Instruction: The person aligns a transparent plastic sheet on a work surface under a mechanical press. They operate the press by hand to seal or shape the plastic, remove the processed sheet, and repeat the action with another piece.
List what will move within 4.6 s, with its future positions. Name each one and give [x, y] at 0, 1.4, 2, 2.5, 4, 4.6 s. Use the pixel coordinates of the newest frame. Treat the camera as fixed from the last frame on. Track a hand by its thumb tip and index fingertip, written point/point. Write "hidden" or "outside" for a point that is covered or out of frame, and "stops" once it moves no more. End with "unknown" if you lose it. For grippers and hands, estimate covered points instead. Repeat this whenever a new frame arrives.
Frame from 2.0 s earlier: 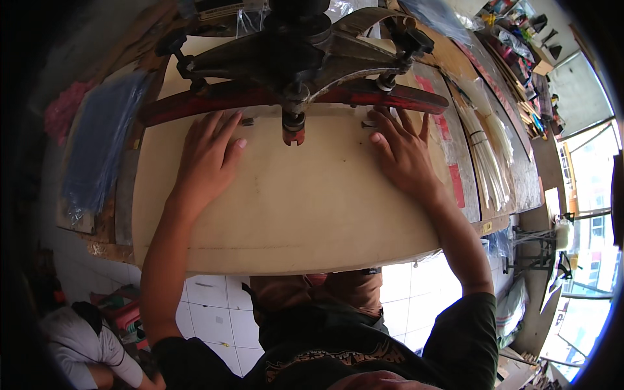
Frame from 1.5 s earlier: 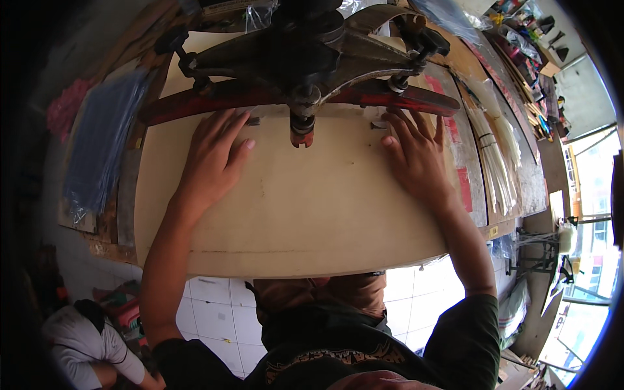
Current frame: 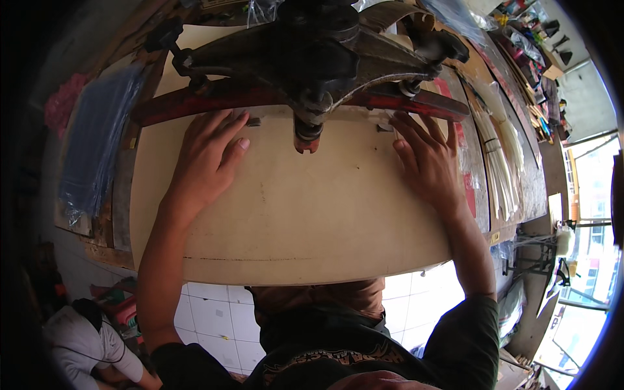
left hand: [240, 142]/[242, 115] [239, 147]/[238, 121] [239, 146]/[239, 118] [241, 152]/[235, 125] [250, 153]/[241, 118] [250, 152]/[240, 116]
right hand: [398, 142]/[397, 121] [412, 145]/[414, 122] [403, 148]/[401, 120] stops

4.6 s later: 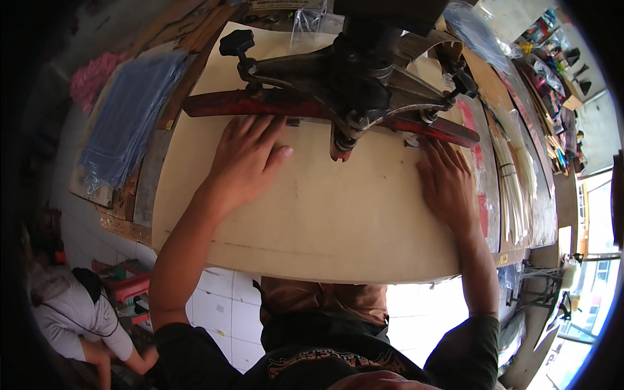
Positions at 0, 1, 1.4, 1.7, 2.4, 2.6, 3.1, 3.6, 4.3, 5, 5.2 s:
thin clear plastic strip: hidden hidden hidden hidden hidden hidden hidden [517, 132] [570, 147] [537, 169] [533, 163]
left hand: [284, 150]/[278, 116] [268, 153]/[261, 125] [271, 152]/[264, 123] [271, 153]/[263, 125] [295, 224]/[298, 179] [341, 270]/[355, 247] [344, 263]/[355, 245] [349, 262]/[357, 244] [348, 261]/[358, 243] [352, 262]/[361, 245] [349, 269]/[360, 248]
right hand: [425, 163]/[425, 136] [517, 155]/[525, 144] [514, 165]/[523, 155] [524, 175]/[527, 169] [498, 183]/[502, 180] [502, 181]/[505, 180] [519, 144]/[519, 139] [529, 124]/[526, 116] [587, 120]/[587, 120] [542, 161]/[541, 157] [549, 172]/[543, 164]

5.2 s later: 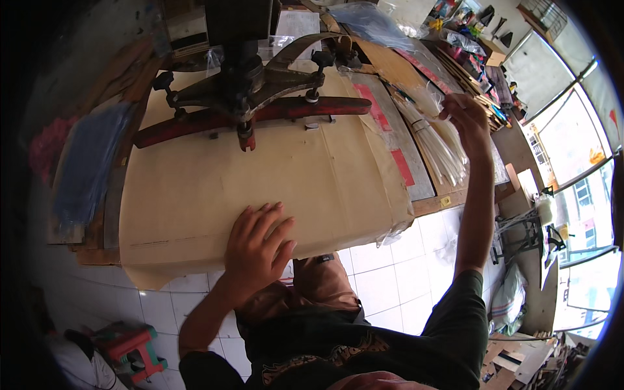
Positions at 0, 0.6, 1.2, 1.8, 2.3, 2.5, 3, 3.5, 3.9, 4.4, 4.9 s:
thin clear plastic strip: [436, 105] [351, 250] [276, 203] [275, 191] [274, 172] [276, 165] [275, 163] [276, 165] [275, 165] [271, 162] [269, 162]
left hand: [289, 244]/[291, 221] [311, 228]/[321, 208] [191, 194]/[192, 184] [196, 191]/[195, 176] [235, 149]/[232, 150] [238, 143]/[235, 145] [243, 145]/[237, 144] [243, 154]/[238, 152] [237, 166]/[239, 151] [236, 173]/[238, 154] [236, 174]/[238, 155]
right hand: [454, 106]/[447, 102] [341, 221]/[324, 225] [359, 235]/[326, 202] [358, 171]/[350, 158] [306, 138]/[304, 137] [307, 133]/[306, 132] [301, 135]/[304, 130] [308, 140]/[303, 137] [308, 138]/[304, 134] [290, 149]/[301, 131] [296, 145]/[300, 130]

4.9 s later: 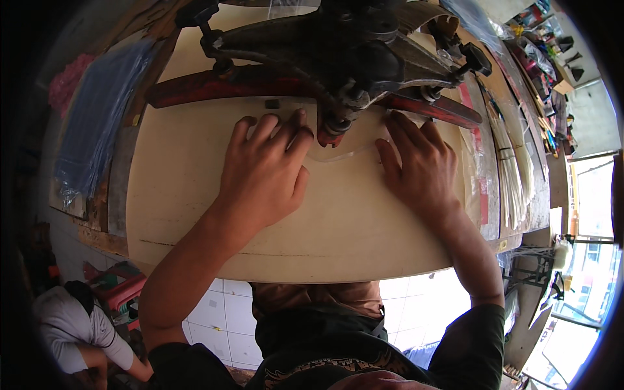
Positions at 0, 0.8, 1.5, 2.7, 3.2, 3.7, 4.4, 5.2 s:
thin clear plastic strip: [342, 156] [343, 150] [343, 150] [349, 146] stops
left hand: [294, 163]/[301, 138] [287, 156]/[299, 119] [294, 154]/[296, 126] [293, 150]/[301, 119] stops

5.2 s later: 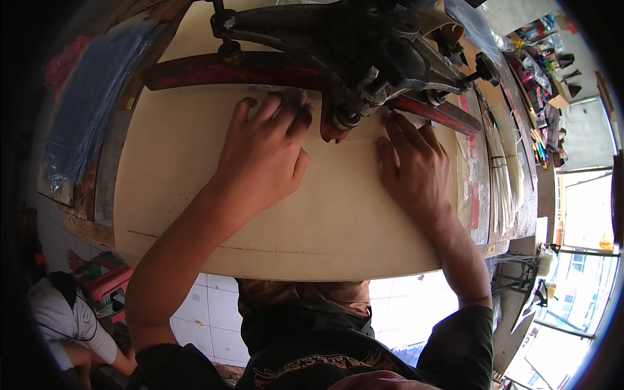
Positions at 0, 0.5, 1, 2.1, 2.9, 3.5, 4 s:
left hand: [288, 145]/[304, 108] [287, 145]/[303, 108] [288, 145]/[303, 109] [288, 145]/[304, 108] [299, 145]/[304, 112] stops

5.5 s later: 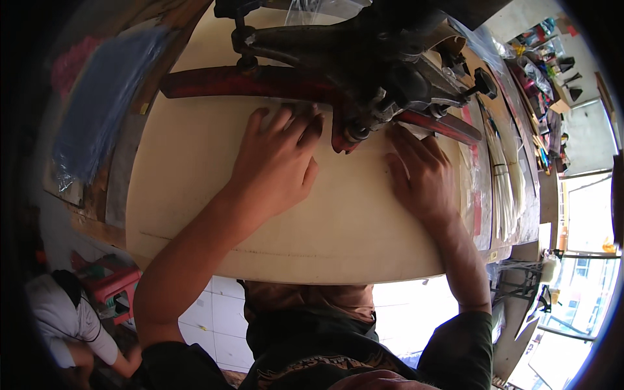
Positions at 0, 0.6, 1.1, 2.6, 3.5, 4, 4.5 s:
left hand: [300, 153]/[317, 119] [303, 154]/[316, 122] [309, 153]/[318, 119] [312, 162]/[317, 130] [290, 155]/[313, 120] [286, 157]/[314, 118] unknown

